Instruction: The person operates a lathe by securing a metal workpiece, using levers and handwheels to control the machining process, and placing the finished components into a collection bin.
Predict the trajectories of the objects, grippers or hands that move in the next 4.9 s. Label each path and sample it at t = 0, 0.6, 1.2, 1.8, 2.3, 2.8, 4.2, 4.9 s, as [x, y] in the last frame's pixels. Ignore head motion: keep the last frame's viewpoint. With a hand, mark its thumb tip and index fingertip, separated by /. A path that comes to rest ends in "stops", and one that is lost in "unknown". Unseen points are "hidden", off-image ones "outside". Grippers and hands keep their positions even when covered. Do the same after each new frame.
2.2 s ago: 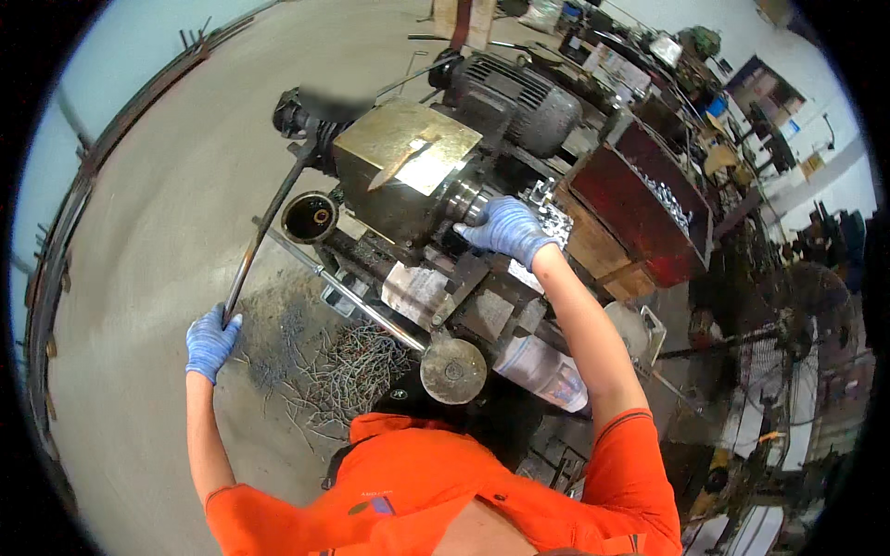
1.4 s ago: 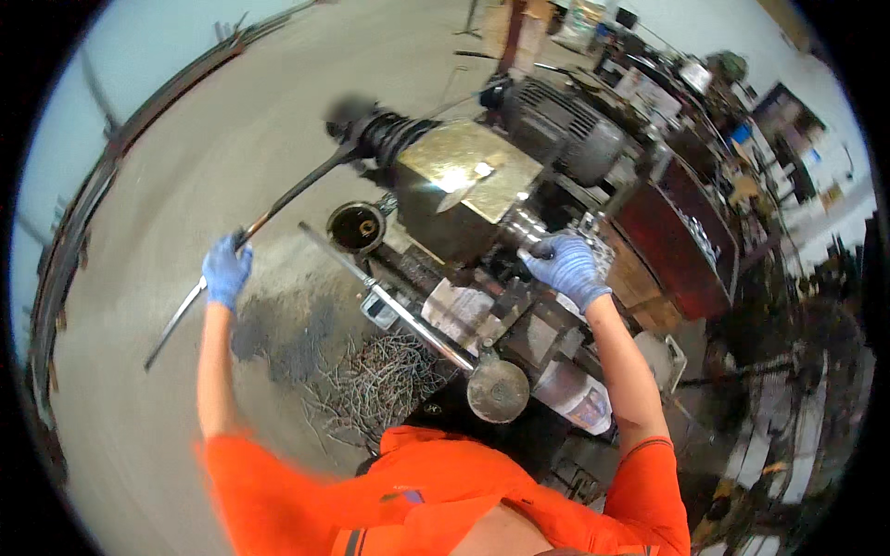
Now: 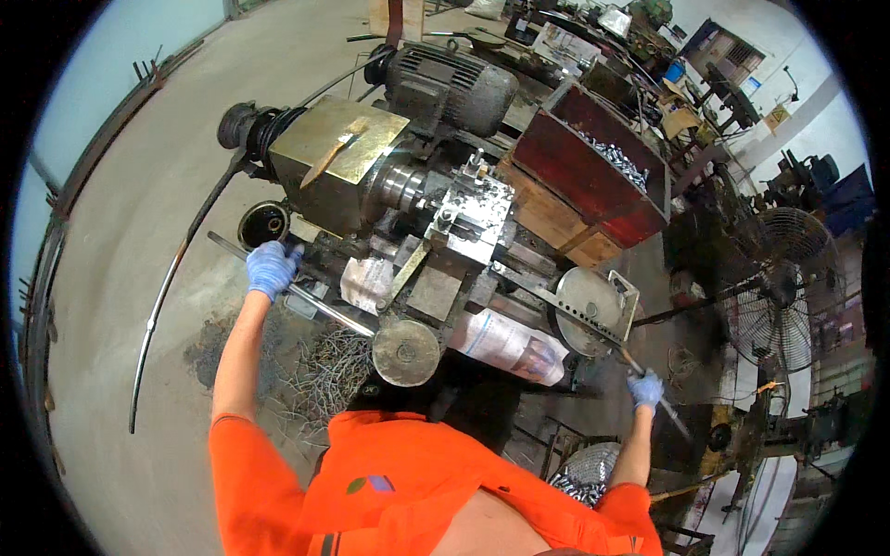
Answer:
steel carriage feed lever: [656, 395] [619, 429] [617, 430] [617, 429] [615, 429] stops
right hand: [630, 375]/[644, 375] [618, 480]/[626, 485] [613, 482]/[624, 488] [614, 483]/[625, 490] [613, 483]/[622, 491] [610, 485]/[623, 489] [608, 492]/[616, 498] [603, 489]/[614, 498]

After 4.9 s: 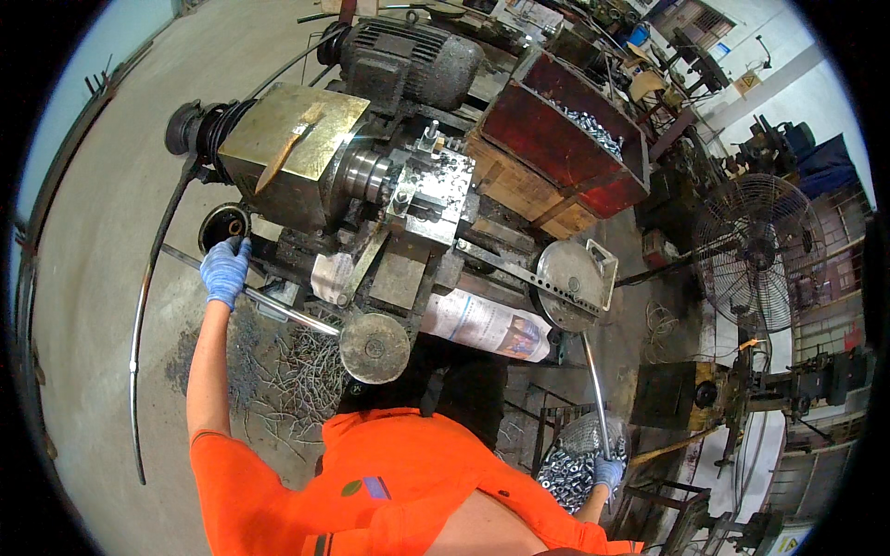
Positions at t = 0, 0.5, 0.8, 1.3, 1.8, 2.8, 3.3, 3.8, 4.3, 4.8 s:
steel carriage feed lever: [598, 398] [597, 398] [597, 398] [596, 400] [596, 402] [599, 415] [638, 360] [645, 321] stops
lathe carriage with tool block: [430, 195] [429, 195] [429, 195] [428, 194] [428, 194] [441, 194] [454, 195] stops
right hand: [598, 456]/[609, 463] [597, 459]/[606, 465] [596, 456]/[607, 464] [595, 460]/[606, 465] [594, 460]/[602, 466] [589, 439]/[603, 444] [629, 356]/[638, 355] [605, 334]/[629, 327] [559, 374]/[568, 375] [576, 319]/[584, 316]

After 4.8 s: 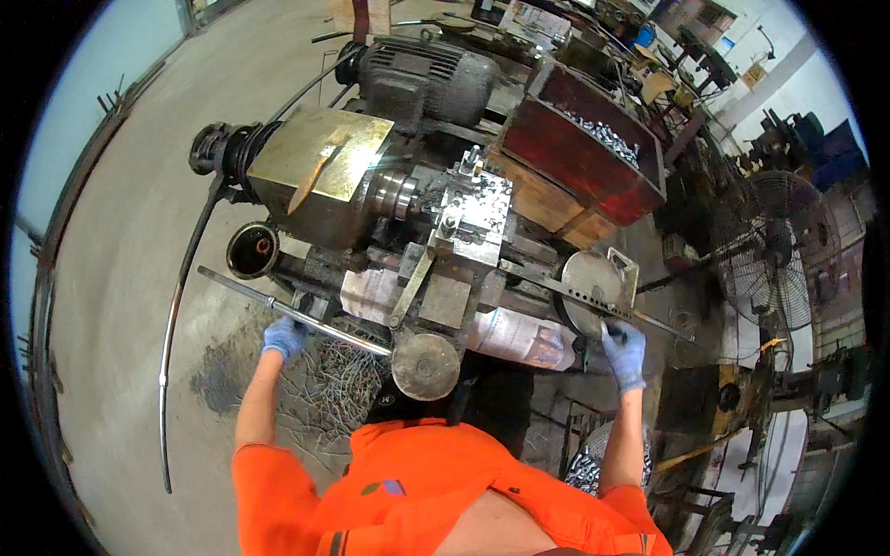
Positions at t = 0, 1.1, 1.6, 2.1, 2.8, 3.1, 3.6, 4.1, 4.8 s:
long bent clamping lever: [174, 306] [205, 380] [208, 375] [201, 327] [199, 334] stops
wooden-handled brush: [318, 168] [318, 168] [318, 168] [318, 168] [318, 168] [322, 168] [252, 184] [282, 167] [409, 231]
small metal workpiece: [420, 203] [426, 193] [429, 200] [423, 203] [521, 270] [519, 373] [517, 378] [534, 386] [539, 388]
left hand: [301, 325]/[293, 322] [221, 347]/[214, 362] [221, 345]/[214, 359] [211, 348]/[203, 359] [269, 226]/[242, 199] [313, 198]/[299, 175] [253, 203]/[243, 192] [286, 182]/[278, 172] [408, 240]/[405, 228]
right hand: [600, 328]/[608, 324] [409, 208]/[429, 202] [412, 215]/[434, 200] [426, 206]/[461, 203] [505, 274]/[516, 247] [502, 371]/[510, 359] [500, 377]/[505, 365] [516, 382]/[523, 372] [523, 386]/[531, 375]

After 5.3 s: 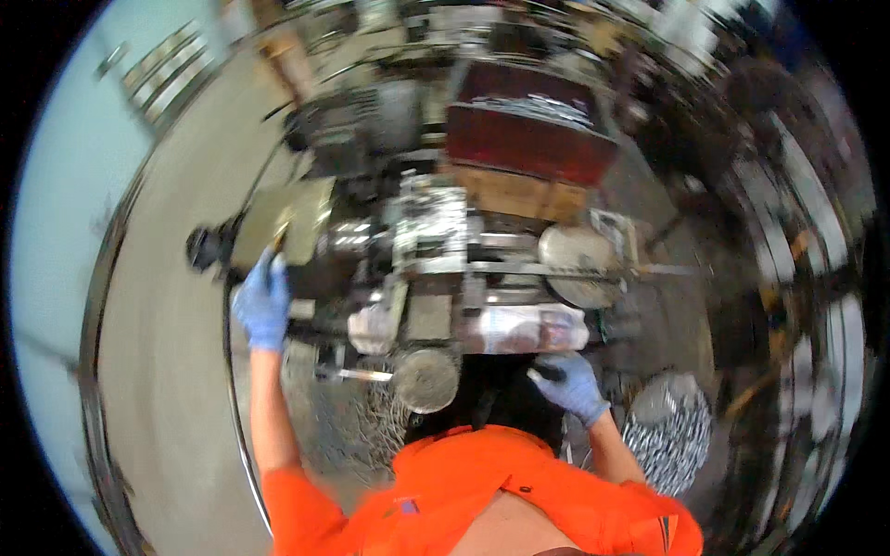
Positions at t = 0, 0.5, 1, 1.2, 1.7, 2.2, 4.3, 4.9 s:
long bent clamping lever: [231, 382] hidden hidden hidden hidden hidden [231, 399] [235, 414]
small metal workpiece: [548, 371] [571, 382] [672, 390] hidden hidden hidden hidden hidden
small metal workpiece: hidden hidden hidden hidden [677, 380] [485, 333] [390, 239] [388, 226]
left hand: [277, 261]/[269, 247] [295, 313]/[295, 309] [320, 322]/[314, 326] [316, 319]/[314, 325] [312, 322]/[311, 323] [400, 303]/[400, 301] [252, 412]/[241, 414] [255, 442]/[250, 451]
right hand: [532, 375]/[540, 365] [561, 382]/[569, 379] [667, 383]/[673, 392] [667, 383]/[669, 388] [689, 375]/[680, 372] [496, 357]/[495, 332] [372, 263]/[390, 249] [357, 269]/[374, 248]

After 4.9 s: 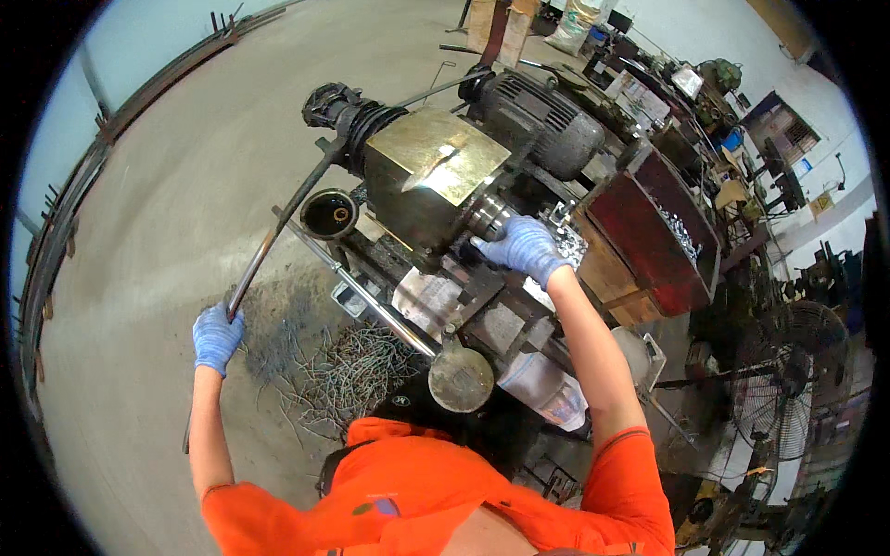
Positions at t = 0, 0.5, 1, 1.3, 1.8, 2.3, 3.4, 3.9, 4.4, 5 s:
long bent clamping lever: [246, 278] [211, 256] [208, 246] [208, 224] [233, 244] stops
steel carriage feed lever: [673, 421] [673, 421] [673, 421] [673, 421] [673, 421] [674, 426] [617, 479] stops
lathe carriage with tool block: [559, 243] [559, 243] [559, 243] [559, 243] [559, 243] [539, 262] [532, 255] stops
left hand: [237, 313]/[225, 318] [205, 269]/[201, 267] [194, 262]/[195, 257] [202, 235]/[201, 227] [337, 296]/[332, 292] [306, 259]/[304, 254] [357, 237]/[347, 234] stops
right hand: [476, 245]/[496, 238] [474, 237]/[495, 238] [477, 245]/[501, 249] [482, 244]/[507, 249] [630, 361]/[637, 360] [659, 428]/[676, 419] [604, 534]/[609, 541] [603, 534]/[608, 541] [599, 535]/[605, 543] [596, 538]/[606, 542]

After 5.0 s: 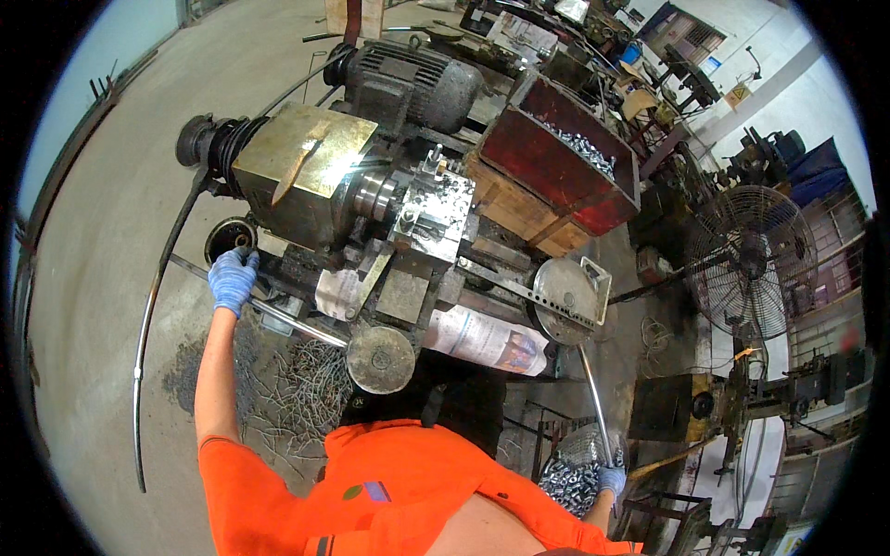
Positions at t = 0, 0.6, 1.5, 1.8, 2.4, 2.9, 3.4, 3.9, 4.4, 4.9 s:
steel carriage feed lever: [597, 409] [596, 409] [594, 412] [594, 412] [593, 420] [591, 424] [591, 426] [612, 397] [628, 320] [635, 325]
lathe carriage with tool block: [434, 213] [434, 213] [433, 216] [433, 216] [430, 213] [427, 213] [423, 213] [414, 215] [430, 219] [441, 214]
right hand: [603, 469]/[615, 469] [600, 469]/[611, 474] [597, 470]/[606, 478] [598, 471]/[606, 480] [593, 473]/[602, 481] [592, 475]/[600, 483] [587, 473]/[599, 478] [607, 393]/[620, 391] [606, 323]/[622, 315] [451, 308]/[452, 296]

